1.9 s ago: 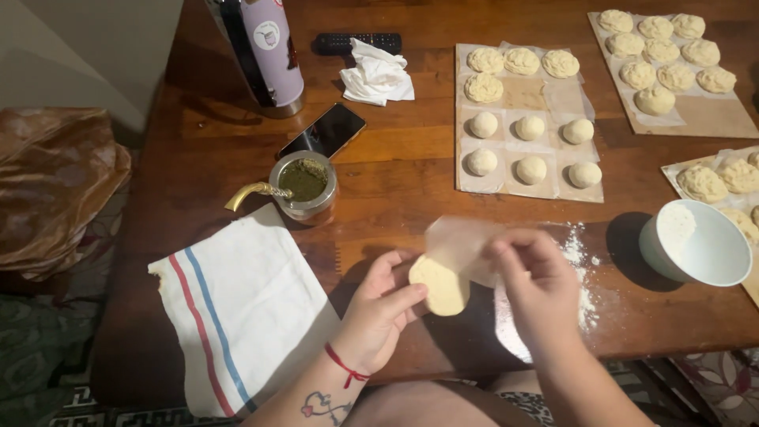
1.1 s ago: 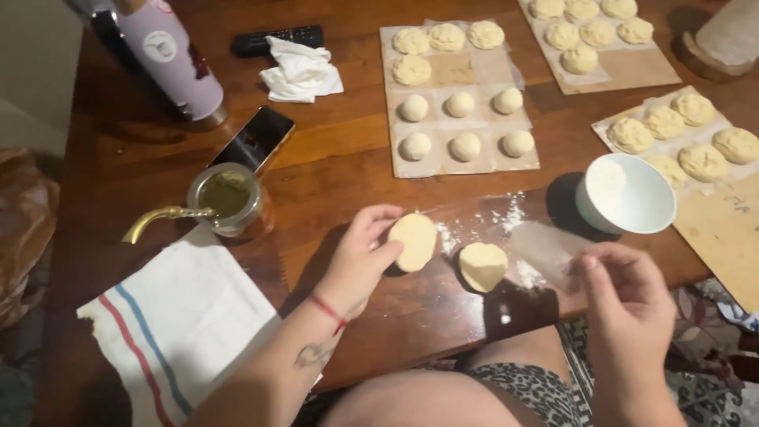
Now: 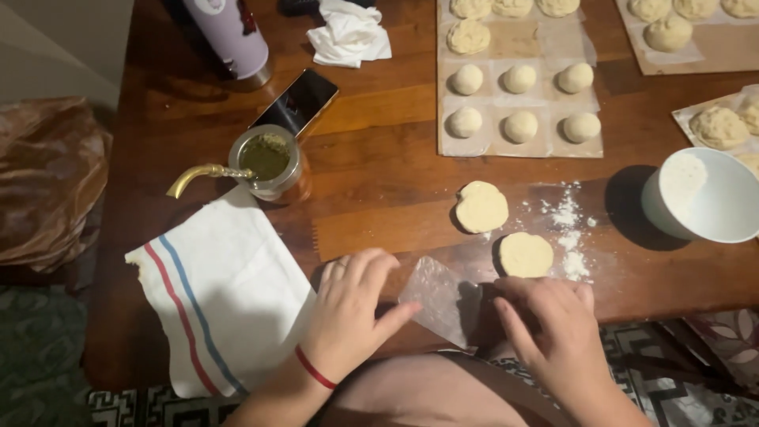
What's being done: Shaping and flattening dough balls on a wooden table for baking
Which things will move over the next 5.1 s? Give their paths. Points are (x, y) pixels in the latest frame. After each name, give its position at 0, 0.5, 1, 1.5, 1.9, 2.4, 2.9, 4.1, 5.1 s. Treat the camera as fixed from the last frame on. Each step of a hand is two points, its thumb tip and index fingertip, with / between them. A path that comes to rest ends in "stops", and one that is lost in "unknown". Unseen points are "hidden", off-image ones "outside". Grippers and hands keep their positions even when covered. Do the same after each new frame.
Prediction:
clear plastic square: (442, 301) (427, 280) (419, 271) (419, 276) (420, 276) (424, 275) (427, 276) (431, 272) (443, 262)
left hand: (418, 305)/(393, 264) (421, 378)/(418, 300) (417, 375)/(413, 312) (418, 374)/(413, 310) (418, 372)/(415, 314) (419, 370)/(416, 314) (421, 368)/(420, 312) (425, 324)/(427, 307) (425, 244)/(430, 243)
right hand: (500, 306)/(501, 289) (475, 319)/(472, 279) (427, 311)/(411, 271) (458, 297)/(450, 255) (466, 314)/(454, 268) (501, 255)/(493, 216) (517, 224)/(504, 206) (478, 207)/(494, 204) (514, 207)/(513, 198)

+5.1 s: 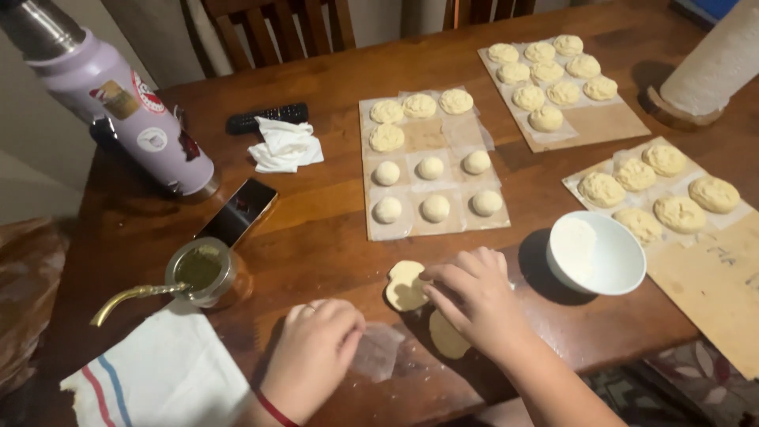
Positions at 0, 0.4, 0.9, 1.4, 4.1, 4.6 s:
clear plastic square: (375, 350) (417, 165) (432, 133) stops
left hand: (355, 334)/(359, 332) (387, 152)/(392, 156) (422, 126)/(415, 115) (394, 141)/(377, 126) unknown
right hand: (427, 290)/(425, 281) (455, 271)/(462, 284) (445, 292)/(444, 287) (449, 286)/(446, 278) unknown

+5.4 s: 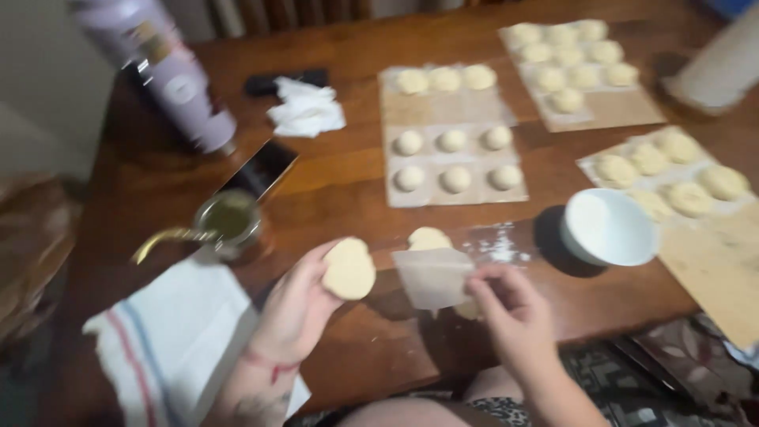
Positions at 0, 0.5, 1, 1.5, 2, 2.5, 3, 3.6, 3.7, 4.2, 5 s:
flat round dough disc: (349, 268) (402, 275) (407, 263) (407, 268) stops
clear plastic square: (433, 278) (469, 265) (433, 92) (412, 106) stops
left hand: (328, 260)/(349, 237) (400, 275)/(407, 253) (416, 276)/(412, 249) (417, 282)/(411, 251) (418, 282)/(412, 252) (416, 278)/(412, 252) (417, 281)/(413, 254) stops
right hand: (474, 282)/(474, 280) (508, 262)/(507, 260) (456, 73)/(457, 79) (440, 100)/(437, 98) (431, 100)/(427, 105) (431, 103)/(427, 106) (443, 96)/(438, 97) (420, 101)/(431, 93) (421, 95)/(428, 99) (457, 96)/(464, 105) (517, 98)/(491, 104)

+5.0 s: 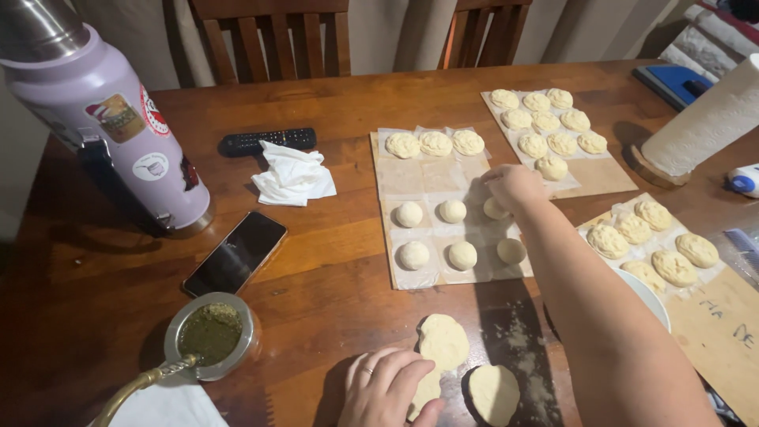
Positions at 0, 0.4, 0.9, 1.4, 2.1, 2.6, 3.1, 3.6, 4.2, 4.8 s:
pale dough piece: (493, 394) (493, 394) (493, 394) (496, 392) (573, 361) (535, 368) (509, 372) (501, 362) (498, 372) (498, 360)
left hand: (439, 402)/(433, 367) (441, 398)/(431, 367) (434, 397)/(423, 361) (438, 393)/(431, 363) (434, 396)/(432, 366) (435, 394)/(433, 364) (438, 397)/(434, 369) (466, 402)/(466, 371) (508, 376)/(505, 364) (513, 388)/(502, 353)
right hand: (508, 181)/(480, 183) (488, 175)/(490, 182) (484, 170)/(496, 177) (497, 417)/(494, 376) (588, 385)/(586, 372) (527, 401)/(529, 384) (545, 375)/(536, 368) (527, 386)/(523, 363) (531, 393)/(514, 368) (514, 409)/(521, 378)

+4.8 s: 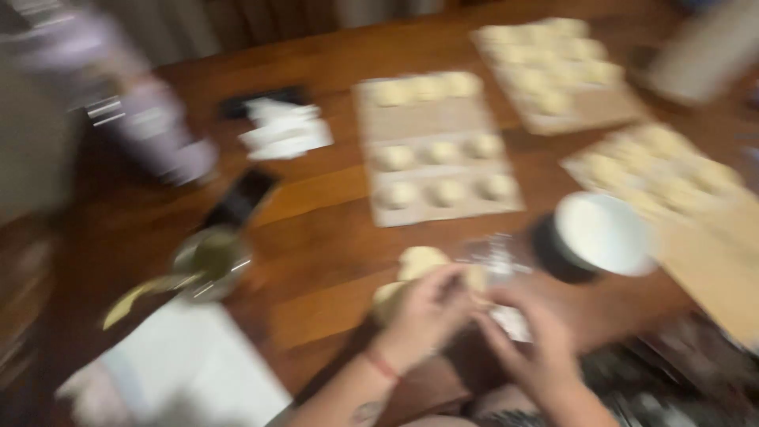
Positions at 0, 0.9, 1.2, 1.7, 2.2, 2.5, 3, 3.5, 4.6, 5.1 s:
pale dough piece: (473, 281) (467, 288) (469, 305) (485, 285) (462, 296) (469, 295) (479, 304) (469, 291) (485, 304) (470, 298)
left hand: (475, 297)/(470, 271) (485, 312)/(473, 299) (471, 298)/(480, 273) (482, 304)/(475, 269) (464, 295)/(469, 263) (483, 303)/(481, 285) (464, 287)/(484, 278) (483, 305)/(478, 284) (476, 299)/(475, 283) (481, 302)/(484, 287)
right hand: (485, 322)/(492, 294) (495, 308)/(505, 289) (482, 333)/(485, 302) (499, 310)/(504, 291) (473, 328)/(478, 296) (481, 316)/(493, 301) (497, 315)/(492, 298) (485, 318)/(492, 299) (501, 314)/(497, 297) (484, 321)/(506, 304)

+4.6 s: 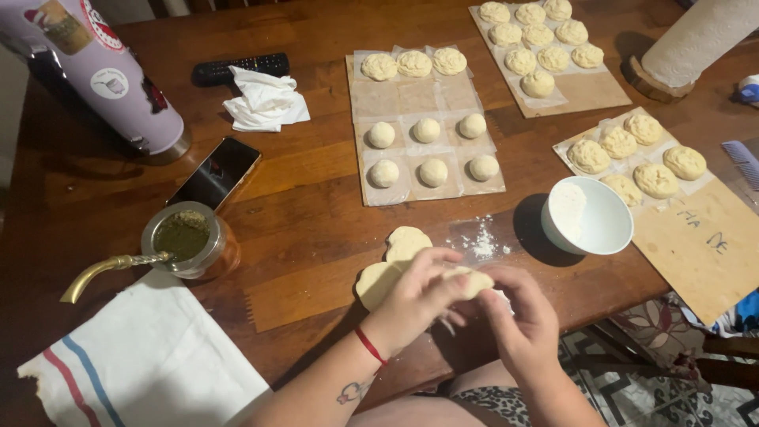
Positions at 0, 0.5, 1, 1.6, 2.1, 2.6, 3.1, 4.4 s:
pale dough piece: (470, 282) (454, 277) (457, 283) (446, 287) (436, 289) (433, 282) (435, 286) hidden
left hand: (461, 278)/(460, 263) (465, 281)/(469, 266) (466, 285)/(475, 275) (452, 267)/(461, 278) (442, 259)/(454, 279) (436, 255)/(457, 263) (464, 288)/(464, 248) (306, 408)/(293, 383)
right hand: (486, 293)/(482, 276) (468, 300)/(490, 283) (471, 299)/(480, 279) (456, 302)/(467, 277) (452, 306)/(469, 276) (443, 303)/(443, 271) (455, 289)/(418, 285) (464, 338)/(449, 305)

